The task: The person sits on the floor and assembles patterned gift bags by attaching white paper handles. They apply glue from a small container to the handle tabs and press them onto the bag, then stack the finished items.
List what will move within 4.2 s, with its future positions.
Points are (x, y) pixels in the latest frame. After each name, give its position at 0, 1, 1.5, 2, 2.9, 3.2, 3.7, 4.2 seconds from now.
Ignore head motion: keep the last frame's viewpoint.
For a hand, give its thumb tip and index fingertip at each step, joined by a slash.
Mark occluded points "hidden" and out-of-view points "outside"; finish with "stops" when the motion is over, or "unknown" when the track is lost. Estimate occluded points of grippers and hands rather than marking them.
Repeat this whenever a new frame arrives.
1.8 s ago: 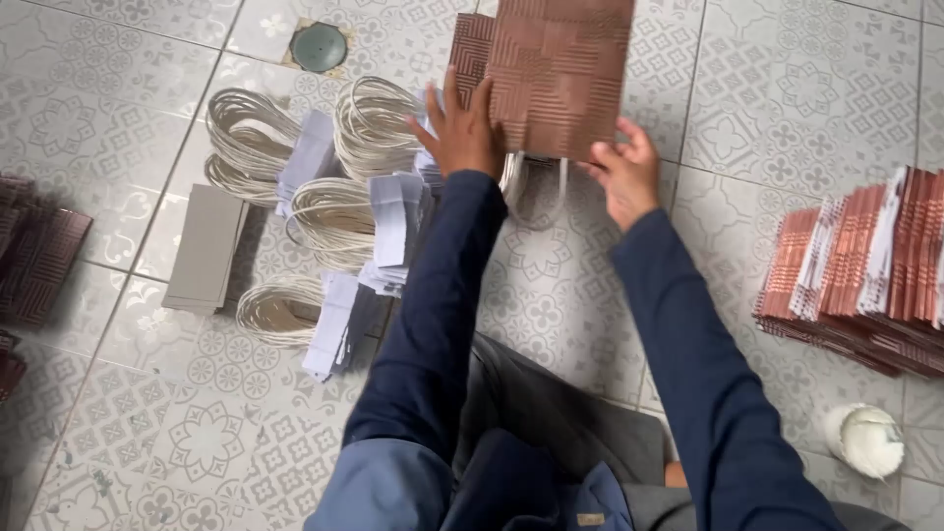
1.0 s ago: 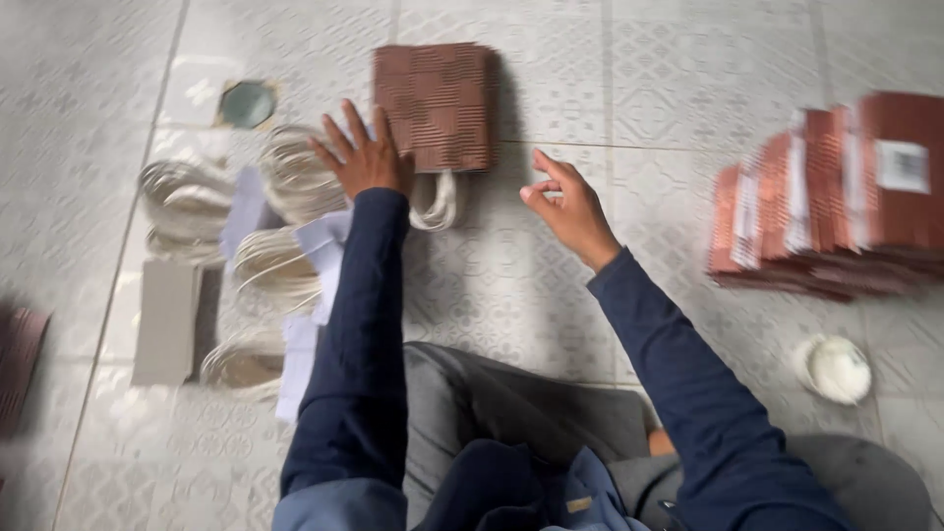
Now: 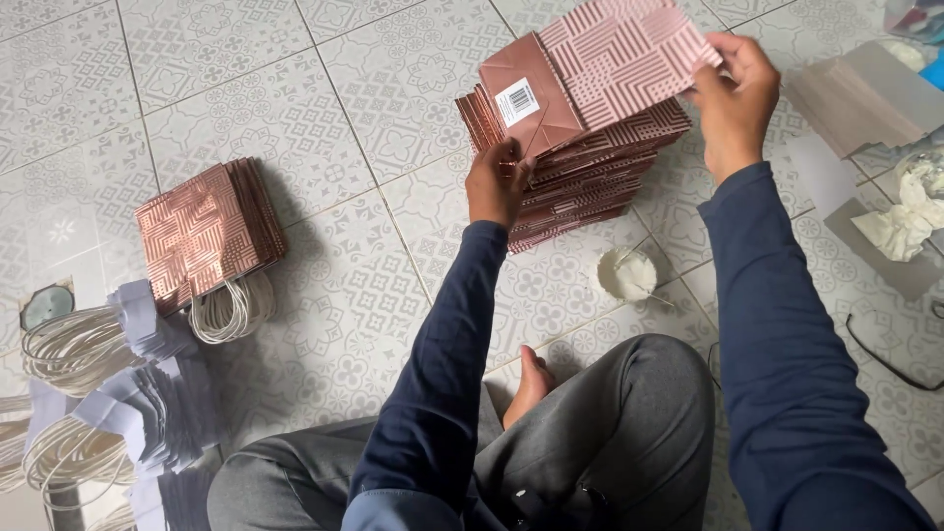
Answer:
pink patterned gift bag with barcode: (597, 77) (408, 307) (391, 327) stops
white cord handle with paper tab: hidden hidden hidden outside outside outside outside (317, 392)
left hand: (531, 159)/(516, 144) (350, 330)/(331, 322) outside outside outside outside outside (268, 436)/(270, 425)
right hand: (703, 68)/(704, 41) (458, 349)/(467, 316) outside/(173, 503) outside/(171, 486) outside/(137, 509) outside/(122, 515) outside/(136, 513) (339, 369)/(328, 329)

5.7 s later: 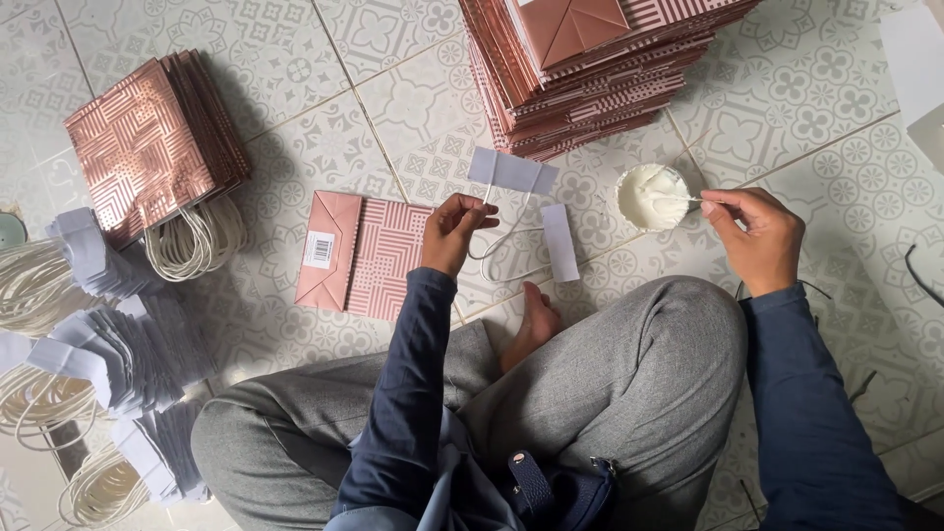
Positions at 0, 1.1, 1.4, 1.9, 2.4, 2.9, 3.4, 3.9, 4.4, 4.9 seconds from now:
white cord handle with paper tab: (504, 195) (541, 230) (561, 243) (574, 243) (585, 245) (573, 243) (583, 247) (552, 244) (547, 243) (603, 176)
thin glue applicator stick: (681, 198) (688, 226) (719, 219) (623, 227) (611, 218) (674, 229) (594, 225) (703, 193) (689, 211) (689, 211)
left hand: (483, 207)/(485, 211) (527, 229)/(526, 243) (541, 238)/(538, 254) (559, 243)/(556, 254) (570, 245)/(567, 258) (551, 248)/(544, 264) (565, 248)/(564, 259) (530, 243)/(529, 256) (518, 244)/(520, 258) (540, 250)/(535, 229)
right hand: (708, 202)/(707, 196) (724, 230)/(726, 219) (760, 223)/(760, 218) (658, 227)/(658, 218) (650, 217)/(649, 209) (719, 229)/(713, 221) (628, 225)/(626, 218) (733, 198)/(723, 187) (708, 217)/(746, 167) (608, 225)/(607, 214)

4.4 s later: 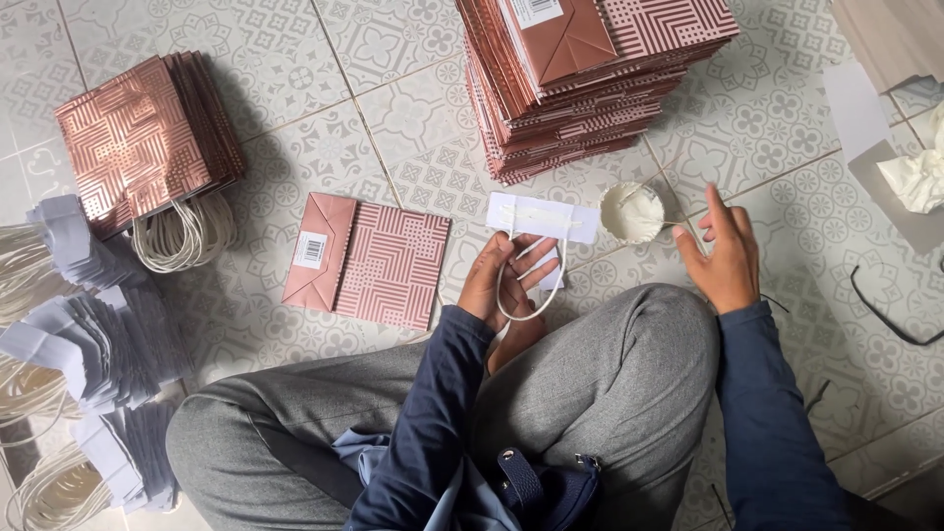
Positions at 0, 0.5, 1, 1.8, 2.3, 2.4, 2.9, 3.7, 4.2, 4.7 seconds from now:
pink patterned gift bag with barcode: (367, 261) (367, 261) (367, 261) (367, 261) (367, 261) (367, 261) (367, 261) (367, 261) (356, 263) (341, 255)
white cord handle with paper tab: (537, 245) (590, 186) (544, 224) (552, 229) (549, 231) (545, 228) (559, 187) (601, 179) (598, 176) (448, 197)
white cord handle with paper tab: (543, 273) (543, 273) (501, 237) (506, 242) (503, 250) (505, 245) (506, 246) (503, 238) (495, 243) (495, 243)
left hand: (510, 244)/(511, 258) (526, 258)/(522, 239) (493, 267)/(487, 228) (531, 256)/(531, 216) (534, 264)/(524, 218) (510, 271)/(500, 221) (498, 274)/(486, 236) (495, 271)/(483, 222) (434, 292)/(402, 249) (406, 299)/(390, 253)
right hand: (681, 231)/(714, 186) (593, 230)/(592, 220) (555, 245)/(559, 246) (553, 251)/(548, 252) (543, 254)/(544, 248) (544, 249)/(545, 247) (575, 215)/(570, 208) (631, 202)/(621, 200) (623, 201)/(614, 200) (479, 219)/(470, 212)

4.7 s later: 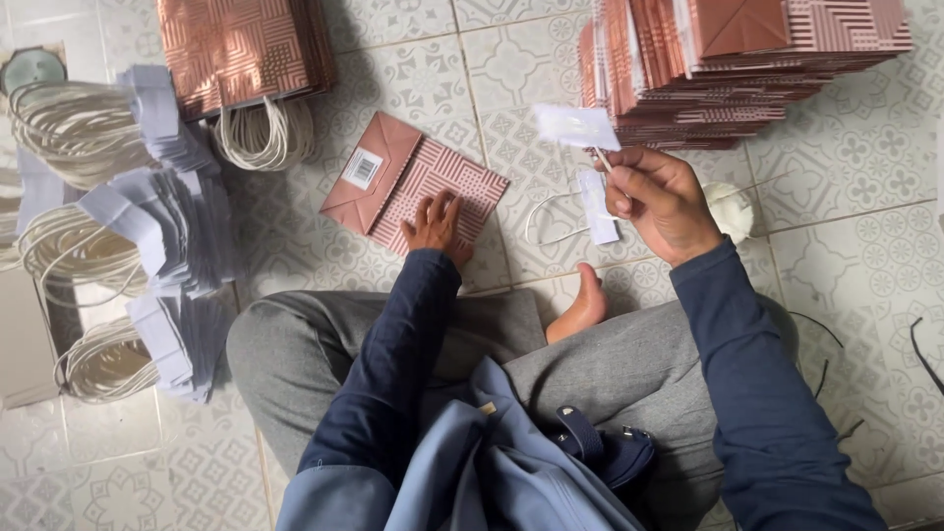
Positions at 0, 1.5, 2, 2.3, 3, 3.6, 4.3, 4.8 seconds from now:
white cord handle with paper tab: (587, 145) (506, 246) (506, 246) (506, 247) (509, 248) (507, 248) (508, 254) (492, 259)
left hand: (465, 249)/(461, 198) (464, 232)/(463, 230) (466, 236)/(463, 233) (468, 239)/(464, 237) (470, 246)/(470, 227) (470, 246)/(474, 227) (475, 233)/(478, 225) (502, 237)/(506, 201)
right hand: (614, 174)/(605, 165) (487, 260)/(485, 257) (486, 262)/(486, 258) (487, 264)/(488, 262) (489, 265)/(493, 264) (488, 265)/(493, 265) (484, 264)/(486, 270) (795, 244)/(817, 220)

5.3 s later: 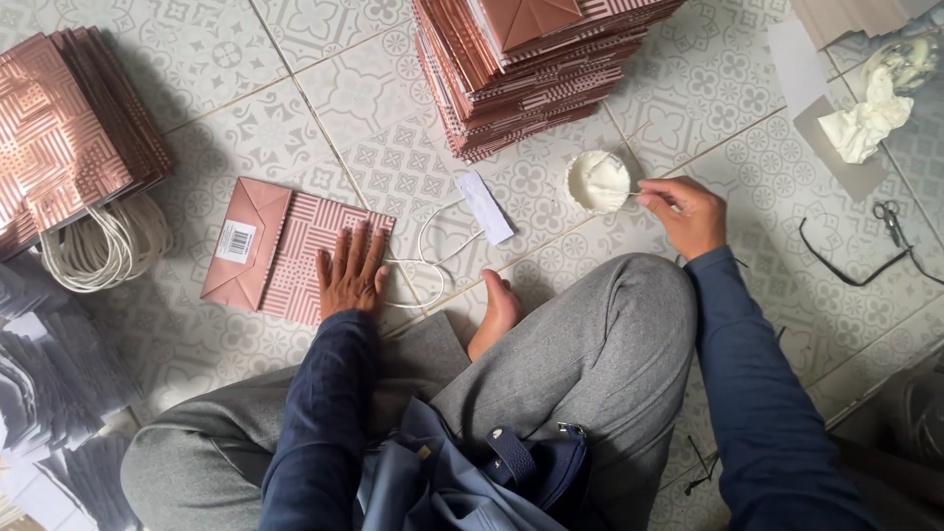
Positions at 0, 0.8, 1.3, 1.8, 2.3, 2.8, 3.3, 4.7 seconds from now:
white cord handle with paper tab: (466, 218) (466, 218) (466, 218) (466, 218) (469, 214) (468, 206) (467, 211) (452, 162)
thin glue applicator stick: (625, 192) (621, 216) (647, 203) (654, 185) (494, 202) (497, 193) (616, 164) (610, 210)
left hand: (388, 269)/(382, 234) (385, 268)/(380, 234) (385, 267)/(379, 232) (380, 253)/(369, 229) (458, 262)/(443, 227) (453, 262)/(440, 225) (455, 257)/(440, 222) (368, 296)/(366, 272)
right hand: (638, 196)/(641, 181) (640, 229)/(639, 223) (678, 209)/(679, 198) (694, 184)/(696, 184) (504, 186)/(497, 179) (510, 177)/(503, 171) (641, 162)/(639, 150) (433, 169)/(441, 161)

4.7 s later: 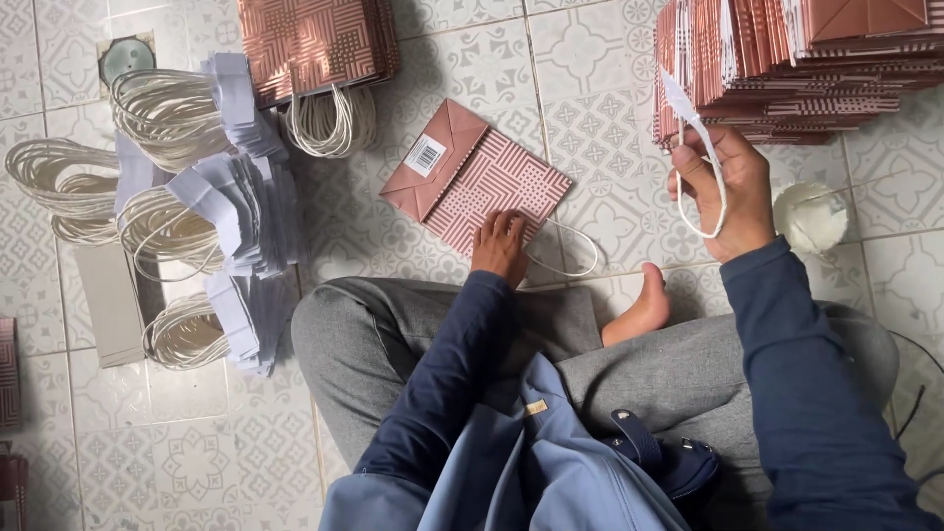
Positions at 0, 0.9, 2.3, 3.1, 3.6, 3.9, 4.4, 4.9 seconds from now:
pink patterned gift bag with barcode: (476, 183) (514, 144) stops
white cord handle with paper tab: (558, 249) (622, 199) (589, 231) (575, 243) stops
white cord handle with paper tab: (693, 145) (772, 139) (567, 187) (573, 220) stops
left hand: (516, 249)/(524, 226) (523, 121)/(524, 130) (527, 200)/(539, 178) (534, 226)/(541, 193) stops
right hand: (676, 145)/(683, 140) (722, 146)/(725, 140) (609, 202)/(605, 192) (591, 216)/(590, 206) stops

